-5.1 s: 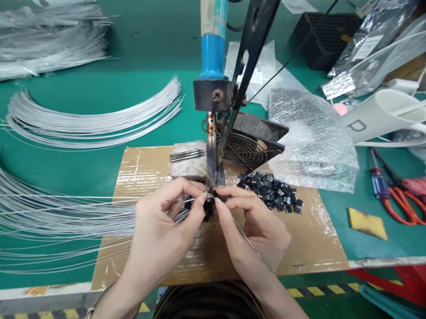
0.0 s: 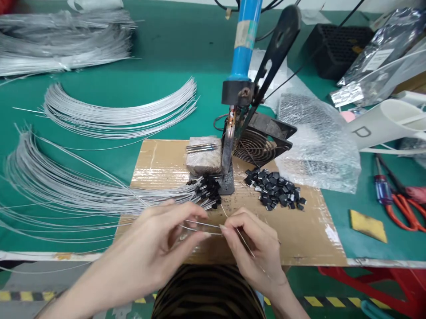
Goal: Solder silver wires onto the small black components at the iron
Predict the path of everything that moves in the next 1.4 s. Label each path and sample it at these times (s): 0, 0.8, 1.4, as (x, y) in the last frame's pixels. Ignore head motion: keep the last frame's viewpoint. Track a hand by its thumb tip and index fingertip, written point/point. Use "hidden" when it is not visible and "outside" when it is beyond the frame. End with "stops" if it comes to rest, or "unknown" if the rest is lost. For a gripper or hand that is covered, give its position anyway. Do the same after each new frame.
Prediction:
pair of silver wires: (136, 195) (138, 187) (143, 186)
thin solder wire: (244, 240) (245, 212) (254, 231)
left hand: (200, 231)/(205, 220) (216, 211)/(213, 220) (217, 210)/(212, 220)
right hand: (225, 227)/(228, 241) (255, 207)/(232, 213) (227, 214)/(222, 212)

